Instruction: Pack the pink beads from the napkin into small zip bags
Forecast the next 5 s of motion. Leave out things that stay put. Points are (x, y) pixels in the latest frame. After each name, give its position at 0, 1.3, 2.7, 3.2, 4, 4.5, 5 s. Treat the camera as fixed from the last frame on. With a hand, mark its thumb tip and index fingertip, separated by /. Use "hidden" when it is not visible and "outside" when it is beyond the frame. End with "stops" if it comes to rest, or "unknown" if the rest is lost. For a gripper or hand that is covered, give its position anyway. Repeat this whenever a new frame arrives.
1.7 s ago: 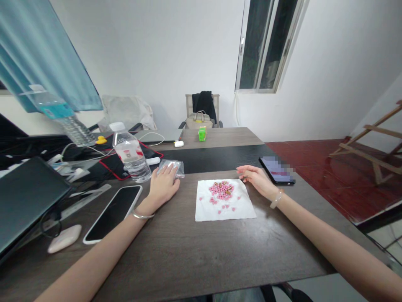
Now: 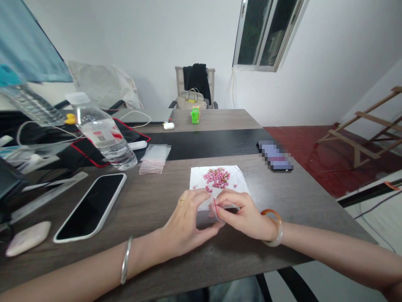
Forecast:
small clear zip bag: (209, 213) (198, 194) (200, 192) (206, 200) (196, 194) (206, 200) (207, 202)
left hand: (219, 219)/(214, 199) (208, 199)/(202, 175) (208, 198)/(195, 168) (216, 211)/(211, 177) (202, 198)/(200, 172) (215, 208)/(211, 178) unknown
right hand: (214, 210)/(214, 214) (223, 183)/(224, 186) (214, 203)/(212, 205) (223, 196)/(212, 190) (217, 193)/(217, 195) (223, 193)/(213, 188) (216, 196)/(224, 196)

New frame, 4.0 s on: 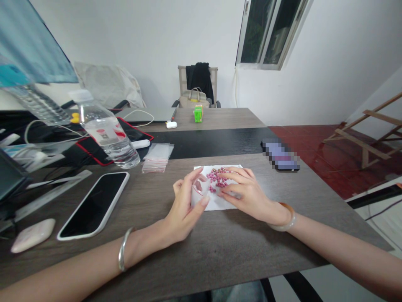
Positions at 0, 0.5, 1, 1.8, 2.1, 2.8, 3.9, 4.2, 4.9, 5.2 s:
small clear zip bag: (200, 193) (210, 200) (211, 202) (212, 205) (203, 194) (203, 192) (195, 198) (198, 199) (203, 206) (199, 199)
left hand: (206, 197)/(203, 170) (219, 208)/(215, 177) unknown
right hand: (221, 193)/(221, 195) (227, 193)/(217, 187) (220, 195)/(228, 195) (226, 203)/(221, 197) (228, 185)/(232, 190) (224, 187)/(228, 188) (219, 195)/(216, 189) (217, 194)/(218, 196) (227, 183)/(222, 184) (221, 194)/(228, 195)

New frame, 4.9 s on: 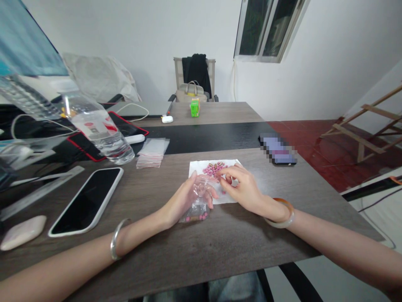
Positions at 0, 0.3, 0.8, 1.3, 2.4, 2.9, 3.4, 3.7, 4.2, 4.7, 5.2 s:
small clear zip bag: (197, 201) (193, 194) (197, 206) (202, 206) (214, 203) (212, 197) (213, 201) (213, 204) (212, 214) (211, 222) (212, 227)
left hand: (199, 172)/(219, 193) (187, 163)/(214, 179) (201, 235)/(211, 187) (221, 234)/(212, 186) (206, 182)/(203, 195) (204, 179)/(200, 191) (207, 185)/(206, 193) (206, 186)/(206, 195) (211, 193)/(214, 198) (213, 198)/(214, 205) (214, 202)/(215, 209)
right hand: (223, 177)/(217, 179) (216, 189)/(224, 190) (222, 183)/(222, 187) (222, 211)/(211, 198) (220, 181)/(218, 177) (221, 179)/(228, 189) (219, 184)/(222, 190) (218, 187)/(218, 194) (215, 195)/(218, 201) (215, 202)/(218, 207) (216, 205)/(223, 210)

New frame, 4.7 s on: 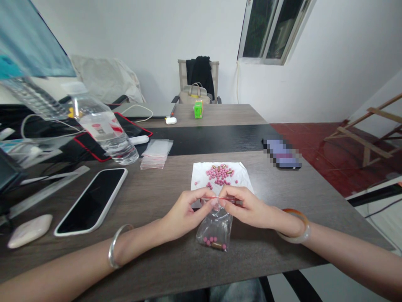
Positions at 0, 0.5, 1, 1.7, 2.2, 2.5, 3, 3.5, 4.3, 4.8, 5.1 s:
small clear zip bag: (215, 226) (216, 231) (219, 233) (219, 226) (223, 202) (235, 166) (251, 147) (256, 146) (252, 142) (250, 142) (248, 143)
left hand: (217, 201)/(218, 208) (218, 205)/(219, 212) (218, 207)/(222, 212) (216, 204)/(222, 209) (227, 215)/(230, 204) (226, 178)/(231, 177) (239, 138)/(246, 137) (216, 144)/(220, 141) (168, 161)/(170, 154) (165, 159)/(168, 164) (166, 159)/(168, 163)
right hand: (219, 205)/(222, 210) (220, 208)/(227, 214) (220, 209)/(230, 218) (219, 206)/(224, 215) (228, 186)/(229, 193) (239, 155)/(234, 156) (259, 150)/(248, 152) (255, 162)/(244, 153) (261, 159)/(241, 151) (259, 154)/(247, 153) (256, 148)/(245, 143)

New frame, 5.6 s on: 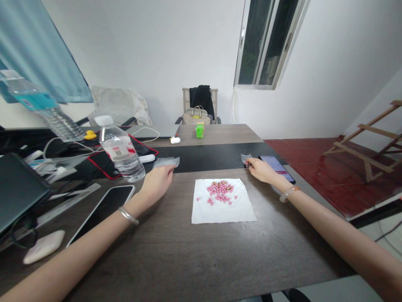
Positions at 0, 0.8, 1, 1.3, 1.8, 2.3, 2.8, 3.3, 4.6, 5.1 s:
small clear zip bag: (167, 163) (175, 157) (177, 162) (186, 175) (213, 245) (206, 227) (203, 225) (210, 235) (203, 220) (205, 218)
left hand: (171, 171)/(176, 168) (172, 162)/(174, 155) (174, 158)/(173, 157) (184, 163)/(180, 176) (221, 214)/(213, 234) (216, 228)/(210, 245) (211, 227)/(201, 250) (228, 252)/(217, 209) (217, 230)/(208, 215) (218, 224)/(208, 211)
right hand: (251, 167)/(245, 164) (242, 163)/(238, 158) (241, 161)/(240, 155) (236, 157)/(237, 169) (210, 226)/(207, 251) (213, 232)/(228, 244) (220, 229)/(214, 234) (212, 244)/(210, 226) (209, 186)/(211, 187) (218, 200)/(209, 196)

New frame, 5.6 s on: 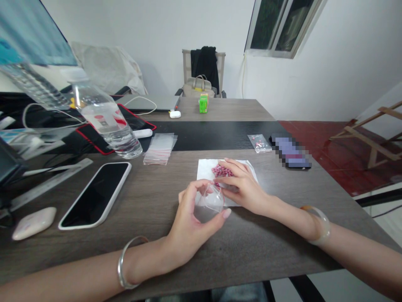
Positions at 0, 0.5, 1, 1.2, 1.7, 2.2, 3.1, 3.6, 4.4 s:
small clear zip bag: (209, 202) (209, 201) (211, 198) (208, 194) (210, 198) (209, 200) (206, 196) (209, 198) (212, 194)
left hand: (222, 208)/(212, 189) (219, 206)/(215, 186) (223, 205)/(215, 182) (218, 200)/(209, 178) (221, 206)/(214, 186) (220, 204)/(214, 186) (213, 198)/(211, 183) (217, 206)/(211, 180) (223, 205)/(216, 179)
right hand: (219, 189)/(214, 183) (221, 186)/(217, 186) (226, 190)/(218, 184) (224, 182)/(220, 178) (232, 179)/(230, 179) (229, 183)/(220, 182) (227, 180)/(230, 183) (224, 182)/(222, 176) (219, 182)/(217, 183)

